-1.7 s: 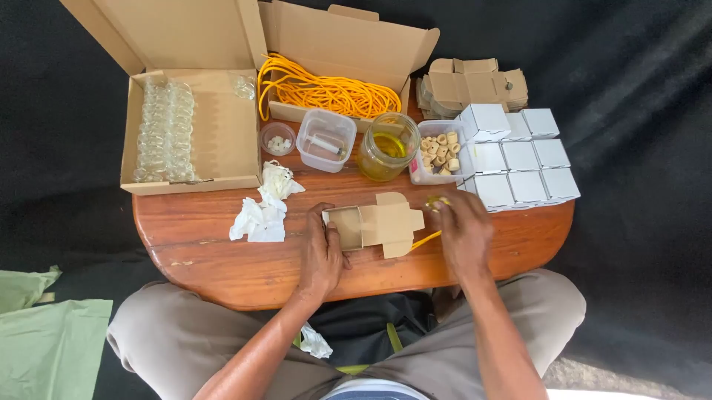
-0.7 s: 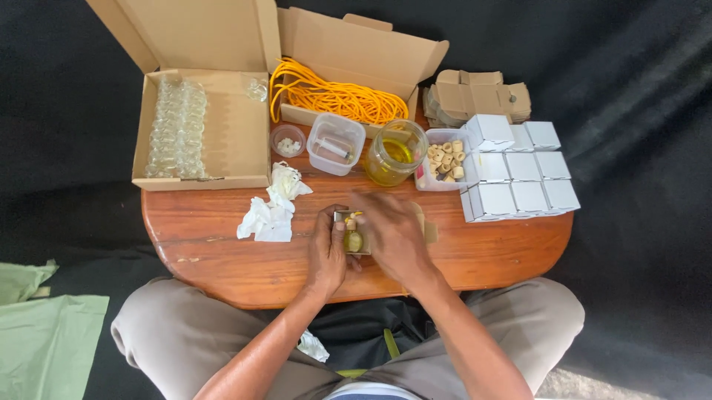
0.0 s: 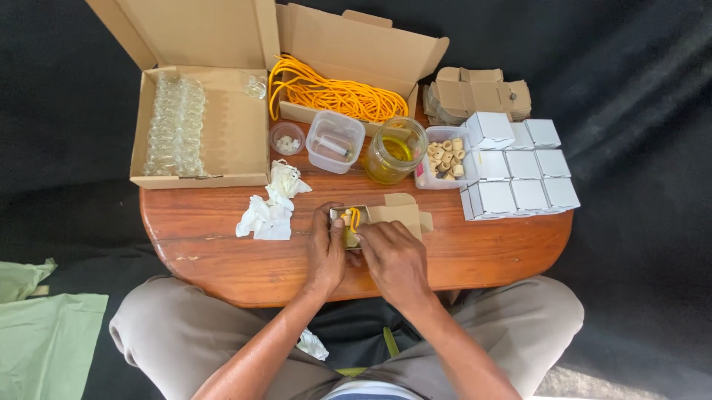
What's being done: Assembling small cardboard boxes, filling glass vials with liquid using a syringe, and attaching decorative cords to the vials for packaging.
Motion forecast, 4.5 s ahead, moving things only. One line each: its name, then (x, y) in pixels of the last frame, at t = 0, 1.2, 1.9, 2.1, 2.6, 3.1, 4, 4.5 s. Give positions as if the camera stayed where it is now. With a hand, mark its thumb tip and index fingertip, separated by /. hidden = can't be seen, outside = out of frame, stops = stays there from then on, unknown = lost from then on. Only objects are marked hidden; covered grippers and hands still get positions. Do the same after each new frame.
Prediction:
left hand: (335, 216)/(340, 206) (338, 215)/(342, 203) (357, 225)/(349, 208) (351, 221)/(343, 204) stops
right hand: (362, 236)/(353, 232) (361, 221)/(354, 228) (355, 214)/(354, 224) (364, 216)/(353, 224) (356, 220)/(350, 217) (379, 224)/(368, 206) (354, 239)/(347, 235) (360, 224)/(349, 206)

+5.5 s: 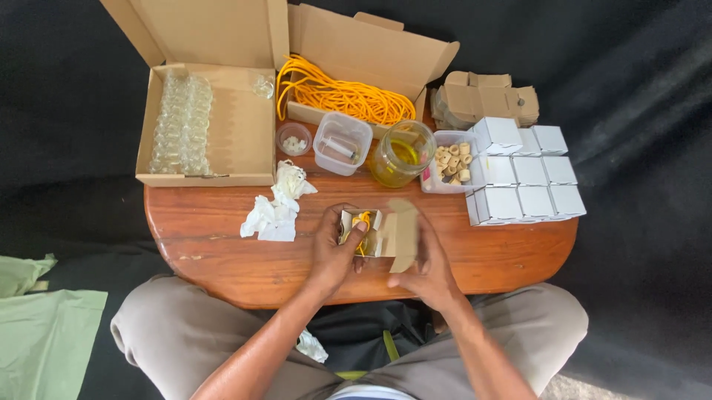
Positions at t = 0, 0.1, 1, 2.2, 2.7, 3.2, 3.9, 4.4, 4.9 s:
small white folding cardboard box: (372, 233) (377, 233) (391, 229) (394, 221) (394, 223) (394, 225) (391, 227) (400, 234) (428, 172)
filled vial with orange cord: (360, 231) (364, 230) (377, 224) (398, 224) (398, 225) (399, 234) hidden hidden hidden
left hand: (362, 223)/(353, 208) (371, 225)/(362, 207) (386, 223)/(378, 202) (390, 235)/(384, 192) (400, 244)/(393, 195) (399, 245)/(395, 198) (406, 243)/(396, 194) (399, 242)/(400, 201) (429, 184)/(398, 146)
right hand: (379, 281)/(412, 203) (381, 284)/(403, 206) (396, 256)/(404, 206) (401, 251)/(411, 200) (395, 248)/(406, 198) (394, 252)/(397, 213) (385, 250)/(390, 204) (393, 256)/(400, 214) (428, 277)/(396, 254)

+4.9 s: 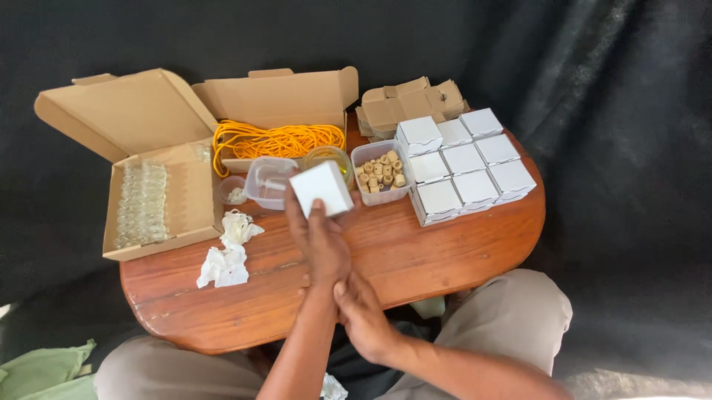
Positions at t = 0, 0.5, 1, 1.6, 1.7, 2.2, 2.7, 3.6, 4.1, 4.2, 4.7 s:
small white folding cardboard box: (322, 190) (298, 177) (292, 180) (357, 226) (375, 238) (418, 247) (434, 253) (437, 265) (441, 263) stops
left hand: (319, 200)/(291, 174) (300, 184)/(269, 167) (293, 191)/(267, 175) (345, 216)/(351, 210) (362, 227)/(375, 229) (392, 237)/(403, 234) (426, 248)/(424, 248) (436, 269)/(422, 253) (440, 264)/(426, 256) (439, 259)/(429, 259) (436, 247)/(441, 264)
right hand: (338, 287)/(316, 272) (342, 268)/(341, 264) (338, 277)/(343, 283) (385, 250)/(375, 236) (406, 246)/(382, 225) (435, 232)/(423, 226) (441, 237)/(436, 234) (453, 279)/(444, 247) (457, 266)/(452, 242) (457, 260)/(452, 236) (453, 247)/(450, 242)

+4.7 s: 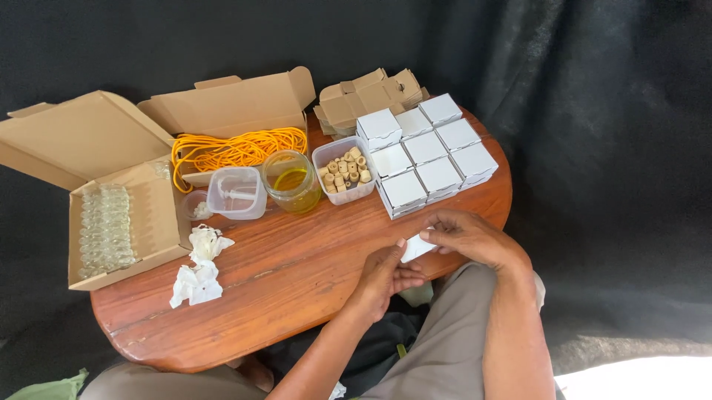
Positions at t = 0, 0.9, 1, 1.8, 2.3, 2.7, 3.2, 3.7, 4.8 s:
small white folding cardboard box: (418, 247) (418, 237) (418, 236) (416, 226) (412, 226) (416, 224) (409, 226) stops
left hand: (403, 237)/(413, 253) (417, 244)/(406, 240) (413, 241)/(399, 241) (414, 248)/(398, 239) (410, 248)/(387, 220) (419, 245)/(403, 244) (383, 269)/(385, 243) (280, 246)/(291, 246) (240, 261)/(246, 252)
right hand: (417, 236)/(417, 230) (414, 256)/(419, 220) (414, 263)/(415, 222) (429, 244)/(433, 228) (428, 241)/(430, 228) (430, 239)/(432, 223) (453, 223)/(449, 217) (421, 215)/(400, 202) (156, 205)/(147, 211)

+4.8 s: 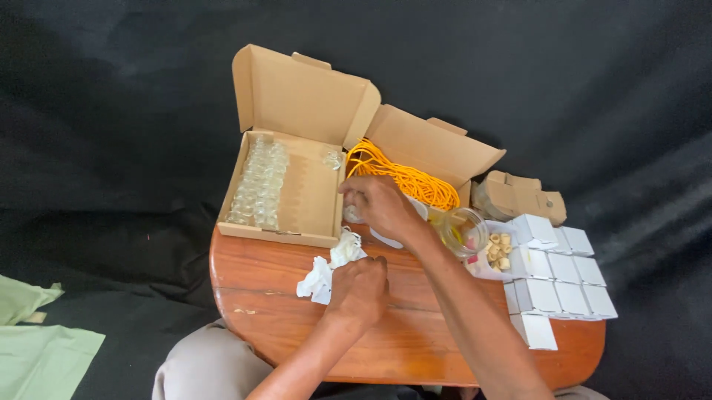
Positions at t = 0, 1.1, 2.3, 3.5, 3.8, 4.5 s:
empty clear glass vial: (333, 160) (329, 159) (352, 219) (432, 308) (432, 311) (433, 330)
crumpled white tissue: (347, 248) (347, 248) (354, 256) (435, 317) (441, 311) (441, 334)
left hand: (376, 283)/(379, 276) (344, 238)/(341, 244) (348, 216)/(353, 206) (428, 314)/(441, 297) (432, 315)/(442, 296) (432, 316)/(431, 316)
right hand: (355, 198)/(339, 197) (341, 154)/(335, 152) (344, 262)/(347, 242) (446, 306)/(438, 309) (449, 306)/(441, 294) (449, 302)/(449, 327)

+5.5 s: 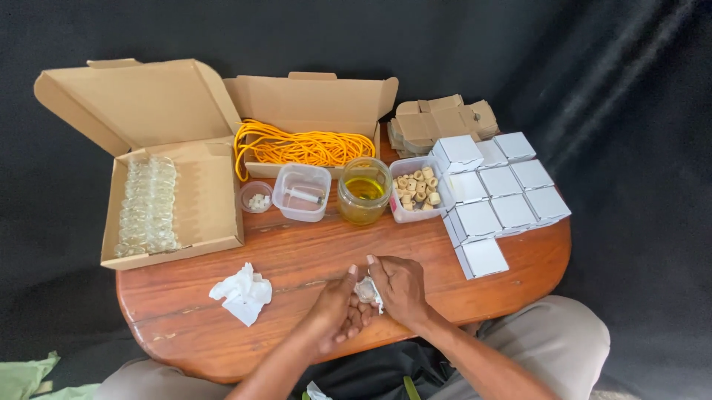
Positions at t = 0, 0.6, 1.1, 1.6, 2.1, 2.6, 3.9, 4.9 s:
empty clear glass vial: (365, 291) (365, 283) (369, 281) (368, 281) (323, 254) (220, 217) (333, 254) (334, 254)
crumpled white tissue: (375, 294) (376, 285) (377, 279) (376, 282) (378, 264) (236, 285) stops
plastic syringe: (304, 197) (304, 197) (304, 197) (304, 197) (304, 197) (304, 197) (353, 153) (368, 180)
left hand: (353, 262)/(373, 306) (377, 282)/(365, 289) (379, 296)/(370, 265) (374, 294)/(366, 268) (313, 249)/(328, 248) (204, 213)/(235, 205) (334, 259)/(332, 241) (356, 186)/(360, 183)
right hand: (372, 258)/(382, 284) (373, 251)/(389, 283) (376, 249)/(390, 281) (376, 249)/(393, 279) (389, 250)/(386, 262) (255, 269)/(255, 258) (356, 171)/(350, 140) (374, 179)/(374, 177)

